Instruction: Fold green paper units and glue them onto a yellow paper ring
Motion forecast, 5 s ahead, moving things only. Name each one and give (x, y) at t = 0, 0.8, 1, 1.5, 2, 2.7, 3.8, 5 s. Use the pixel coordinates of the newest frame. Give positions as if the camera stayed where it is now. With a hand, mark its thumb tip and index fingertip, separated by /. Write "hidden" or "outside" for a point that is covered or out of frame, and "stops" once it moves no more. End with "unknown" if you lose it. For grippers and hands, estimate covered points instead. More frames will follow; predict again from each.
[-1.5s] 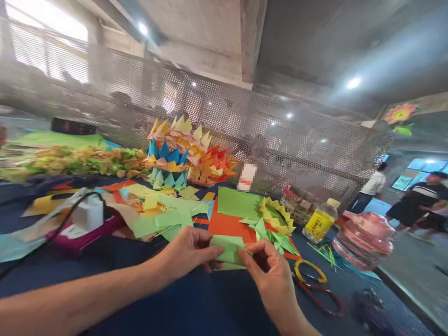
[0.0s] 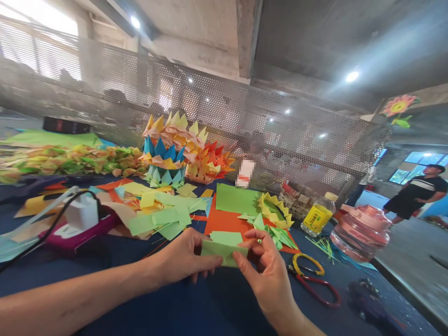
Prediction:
light green folding paper: (225, 254) (225, 255) (223, 250) (220, 240) (216, 235) (223, 258) (230, 247) (228, 244)
right hand: (235, 250)/(245, 238) (225, 263)/(235, 239) (227, 260)/(238, 236) (233, 251)/(245, 231) (237, 245)/(247, 229) (221, 266)/(233, 240) (232, 251)/(240, 235) (236, 246)/(241, 233)

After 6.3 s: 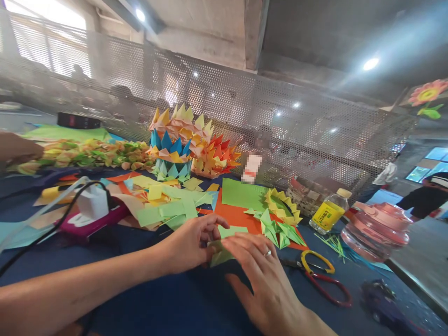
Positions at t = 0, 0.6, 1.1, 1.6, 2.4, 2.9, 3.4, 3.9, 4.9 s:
light green folding paper: (220, 251) (228, 266) (231, 273) (227, 271) (227, 269) (228, 265) (230, 267) (230, 268) (225, 287)
left hand: (223, 251)/(227, 231) (213, 256)/(220, 264) (214, 275)/(223, 292) (201, 287)/(224, 308) (210, 289)/(228, 302) (208, 292)/(233, 305) (207, 292)/(233, 305) (200, 295)/(236, 312) (220, 294)/(223, 304)
right hand: (235, 269)/(220, 243) (243, 267)/(235, 277) (245, 277)/(237, 290) (233, 298)/(238, 300) (231, 285)/(241, 289) (231, 286)/(241, 289) (230, 287)/(241, 283) (241, 282)/(245, 276) (227, 299)/(235, 291)

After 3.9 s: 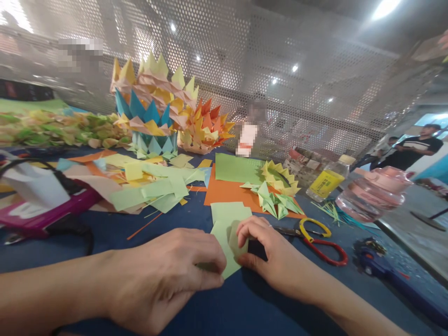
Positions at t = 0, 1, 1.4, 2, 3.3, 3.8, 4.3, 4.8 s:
light green folding paper: (229, 245) (223, 265) (223, 266) (222, 263) (216, 261) (216, 262) (220, 260) (230, 249)
left hand: (195, 278)/(238, 292) (218, 273)/(223, 284) (212, 270)/(214, 273) (216, 270)/(210, 285) (200, 323)/(213, 307) (194, 298)/(212, 296) (211, 233)/(219, 225) (206, 233)/(218, 242)
right hand: (241, 257)/(245, 252) (227, 276)/(235, 268) (226, 274)/(234, 267) (227, 273)/(234, 268) (228, 271)/(235, 267) (228, 272)/(235, 266) (230, 273)/(231, 242) (244, 252)/(235, 236)

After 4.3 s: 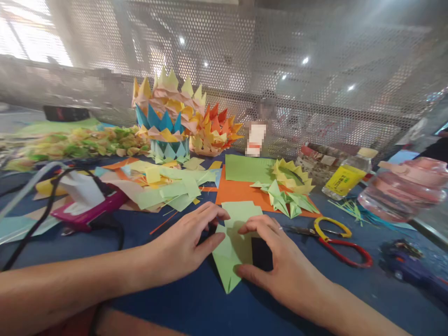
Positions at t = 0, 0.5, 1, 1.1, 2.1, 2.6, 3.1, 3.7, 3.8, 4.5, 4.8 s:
light green folding paper: (231, 255) (240, 245) (240, 241) (240, 243) (236, 259) (234, 259) (231, 261) stops
left hand: (222, 229)/(229, 222) (217, 230)/(228, 238) (225, 239)/(224, 245) (225, 244)/(225, 253) (211, 246)/(225, 257) (210, 248)/(225, 262) (216, 262)/(218, 276) (224, 262)/(219, 270) (223, 261)/(219, 270) (216, 261)/(216, 271) (219, 260)/(221, 272)
right hand: (241, 269)/(241, 239) (254, 248)/(244, 232) (243, 273)/(244, 266) (245, 264)/(240, 265) (265, 247)/(253, 258) (255, 259)/(233, 246) (244, 277)/(238, 279) (235, 274)/(238, 279) (233, 271)/(239, 275) (231, 267)/(237, 271) (230, 267)/(237, 270)

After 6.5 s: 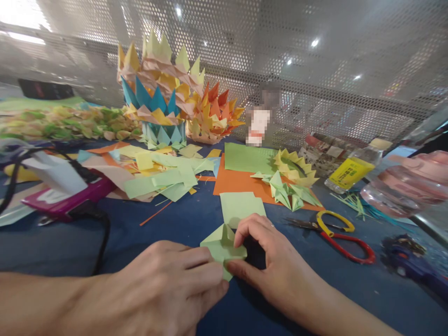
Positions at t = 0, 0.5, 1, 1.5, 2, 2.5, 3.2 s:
light green folding paper: (223, 249) (224, 252) (229, 250) (231, 252) (238, 239) (233, 234) (232, 237)
left hand: (210, 296)/(230, 297) (212, 301)/(216, 319) (204, 267)/(219, 284) (207, 227)/(233, 241) (221, 244)/(225, 244) (213, 248)/(224, 249) (209, 264)/(222, 268)
right hand: (232, 260)/(240, 251) (244, 252)/(242, 251) (253, 245)/(244, 252) (258, 234)/(248, 236) (247, 244)/(238, 234) (251, 240)/(241, 250) (250, 238)/(239, 248)

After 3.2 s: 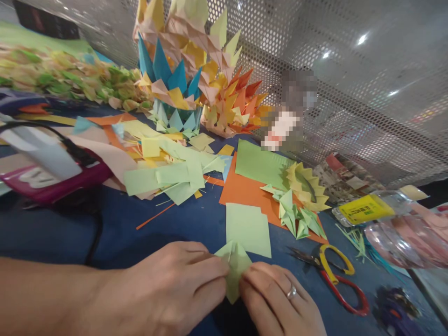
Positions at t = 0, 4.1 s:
light green folding paper: (234, 268) (239, 255)
right hand: (256, 283)/(240, 284) (256, 260)/(253, 241)

